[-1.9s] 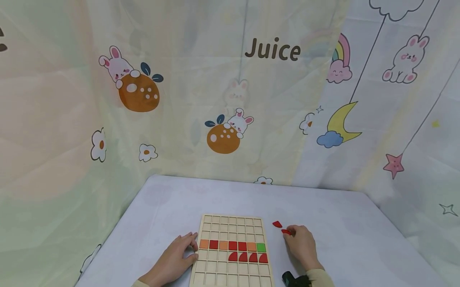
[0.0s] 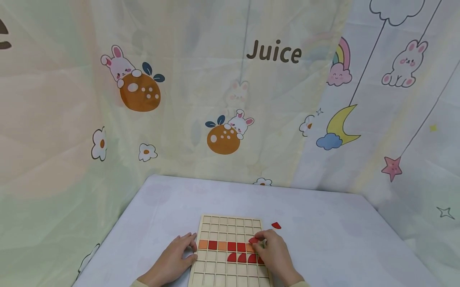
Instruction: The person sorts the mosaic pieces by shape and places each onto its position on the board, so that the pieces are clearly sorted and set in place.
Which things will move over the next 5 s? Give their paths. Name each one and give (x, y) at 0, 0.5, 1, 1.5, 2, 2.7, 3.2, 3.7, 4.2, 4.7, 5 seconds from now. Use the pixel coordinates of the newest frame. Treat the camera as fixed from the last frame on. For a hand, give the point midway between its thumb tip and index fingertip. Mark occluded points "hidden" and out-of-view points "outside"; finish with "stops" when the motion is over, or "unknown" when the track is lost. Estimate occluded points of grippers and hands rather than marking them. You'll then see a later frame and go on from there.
red quarter-circle mosaic piece: (254, 241) (244, 245) (234, 249) (227, 252) (223, 256) stops
right hand: (254, 243) (245, 247) (235, 251) (227, 254) (224, 257) (222, 258) (240, 241) (268, 229) (281, 228) stops

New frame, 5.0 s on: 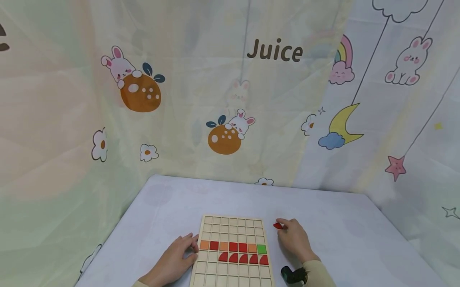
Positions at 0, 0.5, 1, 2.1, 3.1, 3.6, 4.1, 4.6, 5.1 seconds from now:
red quarter-circle mosaic piece: (278, 226) (277, 230) (281, 235) (282, 244) (283, 242) (281, 243) (268, 243) (255, 244) (240, 246)
right hand: (282, 228) (278, 233) (278, 239) (284, 248) (286, 247) (285, 247) (270, 245) (257, 246) (241, 249)

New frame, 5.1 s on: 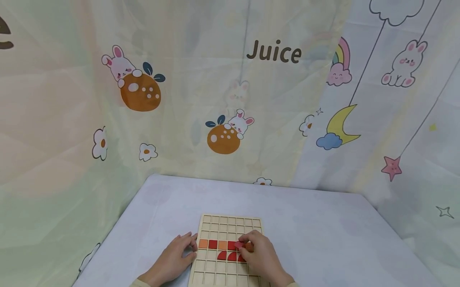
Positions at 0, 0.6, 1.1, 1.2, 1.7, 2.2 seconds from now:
red quarter-circle mosaic piece: (239, 245) (222, 250) (215, 252) (214, 253) stops
right hand: (239, 247) (222, 252) (215, 254) stops

